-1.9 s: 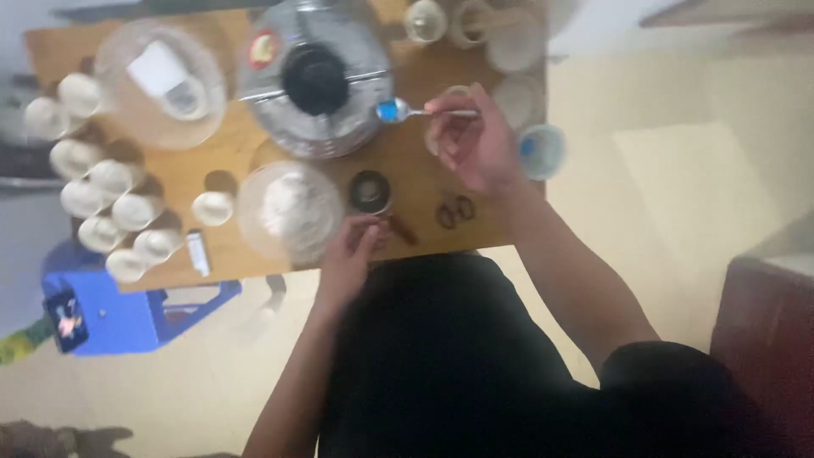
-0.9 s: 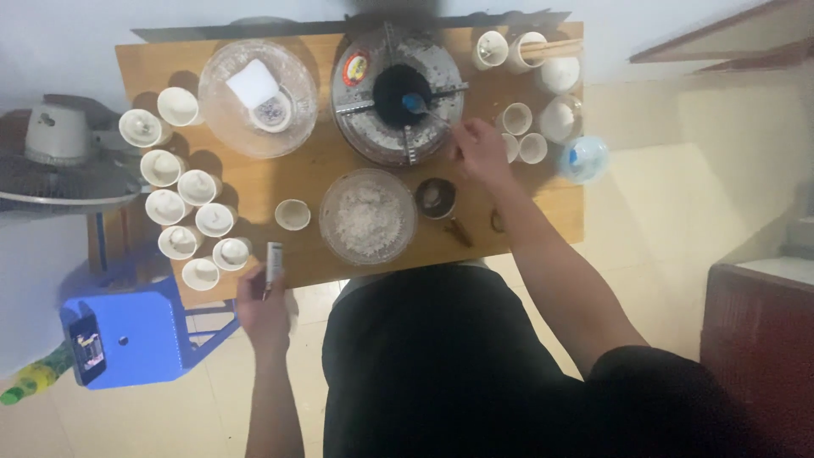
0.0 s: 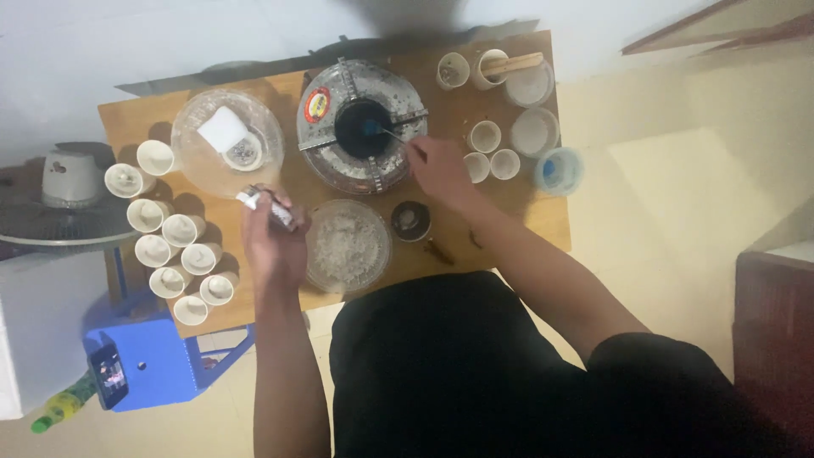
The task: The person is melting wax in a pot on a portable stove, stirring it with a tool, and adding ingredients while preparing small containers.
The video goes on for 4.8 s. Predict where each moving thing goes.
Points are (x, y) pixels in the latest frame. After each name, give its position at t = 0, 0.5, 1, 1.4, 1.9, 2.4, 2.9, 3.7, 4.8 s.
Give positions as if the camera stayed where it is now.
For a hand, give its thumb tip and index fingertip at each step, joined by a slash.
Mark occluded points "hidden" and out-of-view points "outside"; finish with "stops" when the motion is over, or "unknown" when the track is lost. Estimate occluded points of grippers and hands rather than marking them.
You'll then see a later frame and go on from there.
metal spoon: (398, 137) (386, 136) (362, 139) (379, 134) (384, 115) (416, 128) (440, 118) (425, 161) (390, 133)
white lighter with green label: (270, 207) (277, 215) (276, 224) (272, 228) (293, 215) (308, 207) (321, 206) (352, 189) (326, 205)
left hand: (262, 191)/(268, 198) (249, 195)/(285, 202) (245, 201)/(283, 208) (240, 210)/(280, 215) (272, 187)/(299, 213) (293, 176)/(322, 200) (325, 171)/(336, 197) (364, 179)/(375, 205) (334, 204)/(349, 213)
right hand: (408, 146)/(405, 155) (397, 148)/(407, 161) (381, 148)/(370, 140) (406, 145)/(389, 137) (402, 123)/(404, 124) (429, 127)/(423, 137) (461, 118)/(449, 131) (451, 157)/(436, 170) (402, 139)/(399, 135)

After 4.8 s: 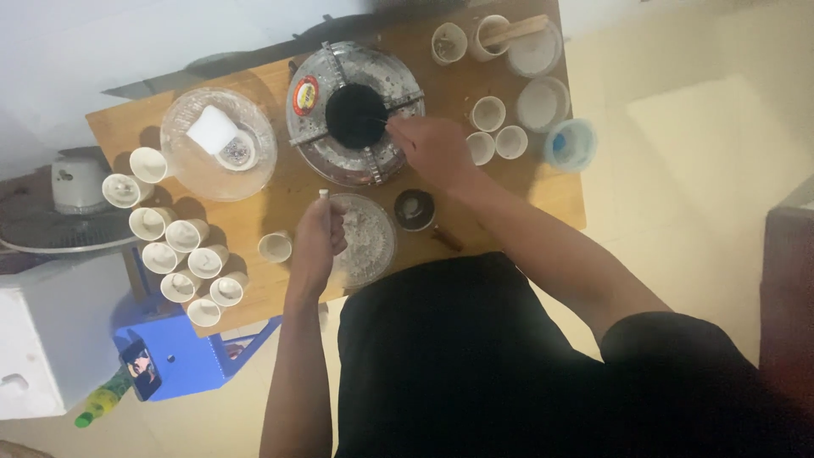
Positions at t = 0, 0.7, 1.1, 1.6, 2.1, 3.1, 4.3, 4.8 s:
metal spoon: (383, 122) (448, 102) (497, 106) (524, 111) (541, 116) (568, 163) (482, 222) hidden
white lighter with green label: (324, 200) (347, 135) (359, 117) (364, 122) hidden hidden (280, 339) (273, 347)
small metal pot with wooden handle: (415, 210) (415, 210) (415, 210) (415, 210) (415, 210) (415, 210) (417, 212) (419, 188)
left hand: (329, 205)/(345, 213) (366, 132)/(333, 144) (362, 132)/(339, 115) (361, 134)/(342, 118) (356, 125)/(341, 118) (342, 225)/(324, 231) (293, 325)/(302, 329) (280, 333)/(298, 339)
right hand: (395, 128)/(393, 123) (462, 107)/(451, 115) (510, 112)/(496, 137) (538, 117)/(523, 128) (557, 125)/(537, 134) (583, 173)/(572, 182) (435, 253)/(458, 254) (453, 237)/(457, 234)

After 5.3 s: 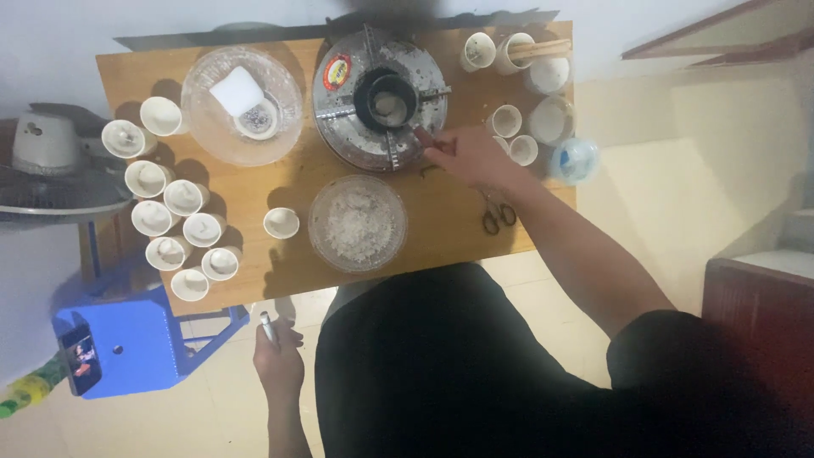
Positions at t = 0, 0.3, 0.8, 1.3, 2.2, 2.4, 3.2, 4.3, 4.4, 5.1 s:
white lighter with green label: (270, 329) (275, 322) (277, 316) (276, 314) (285, 277) (284, 271) (287, 263) stops
left hand: (276, 320)/(289, 325) (283, 311)/(293, 322) (287, 305)/(295, 314) (286, 299)/(294, 310) (288, 283)/(280, 279) (285, 279)/(275, 277) (369, 232)/(370, 226) (418, 177)/(424, 141) (419, 180)/(423, 143) (422, 183)/(429, 147)
right hand: (425, 150)/(447, 166) (425, 152)/(454, 162) (421, 154)/(430, 164) (423, 155)/(433, 163) (419, 162)/(427, 157) (415, 166)/(427, 159) (421, 167)/(432, 160) (438, 170)/(438, 168) (439, 172)/(435, 167) (440, 179)/(437, 172)

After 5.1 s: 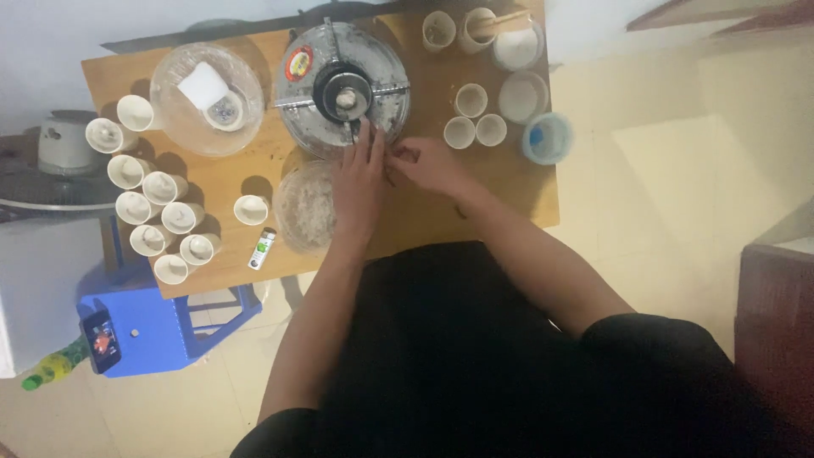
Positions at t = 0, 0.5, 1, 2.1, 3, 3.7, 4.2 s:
right hand: (388, 161)/(389, 155) (483, 171)/(490, 158) (505, 179)/(500, 174) (490, 186)/(472, 178) (367, 92)/(360, 88) (363, 85)/(370, 97) (378, 86)/(370, 87)

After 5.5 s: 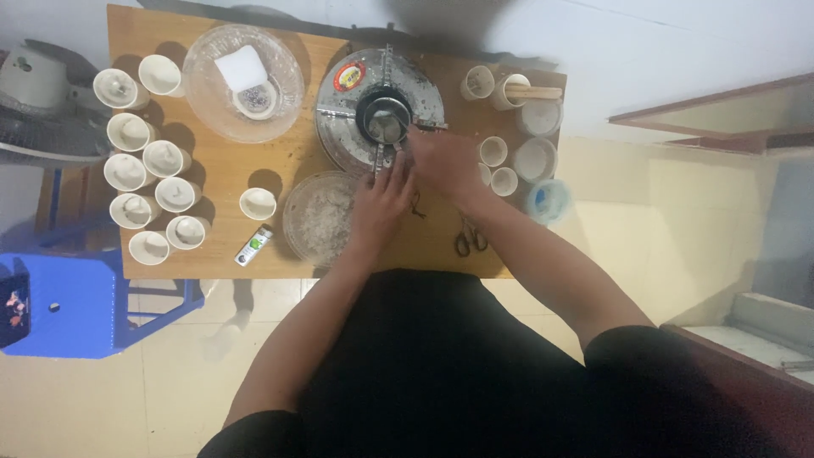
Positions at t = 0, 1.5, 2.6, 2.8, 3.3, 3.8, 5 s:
metal spoon: (403, 126) (403, 126) (419, 126) (435, 123) (449, 150) (458, 155) (467, 181)
right hand: (416, 144)/(424, 153) (414, 145)/(422, 150) (430, 132)/(434, 147) (450, 130)/(442, 145) (464, 156)/(455, 182) (474, 163)/(464, 184) (470, 198)/(462, 190)

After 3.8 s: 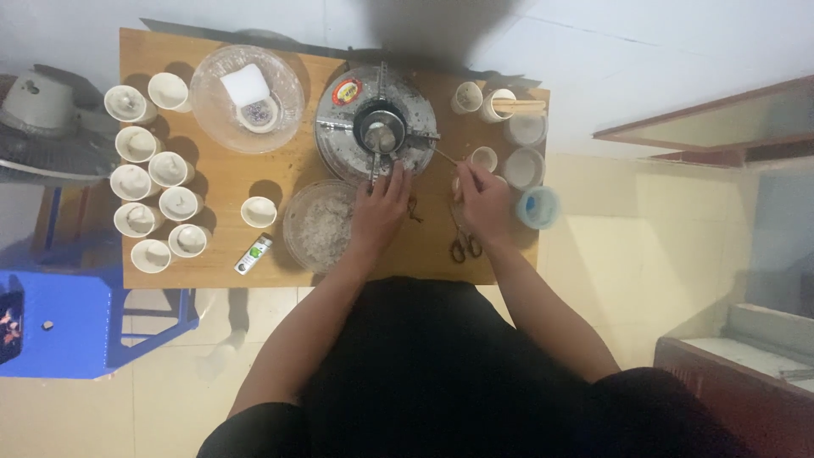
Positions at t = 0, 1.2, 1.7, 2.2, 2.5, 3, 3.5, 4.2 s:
metal spoon: (450, 159) (459, 183) (445, 173) (461, 154) (436, 150) (408, 140) (401, 143) (401, 143)
left hand: (397, 193)/(407, 172) (395, 198)/(406, 187) (407, 200)/(412, 187) stops
right hand: (465, 166)/(457, 186) (463, 199)/(455, 193) (444, 192)/(438, 178) (460, 170)/(455, 159) (446, 159)/(436, 151) (428, 147)/(415, 141) (419, 147)/(416, 152) (421, 154)/(403, 147)

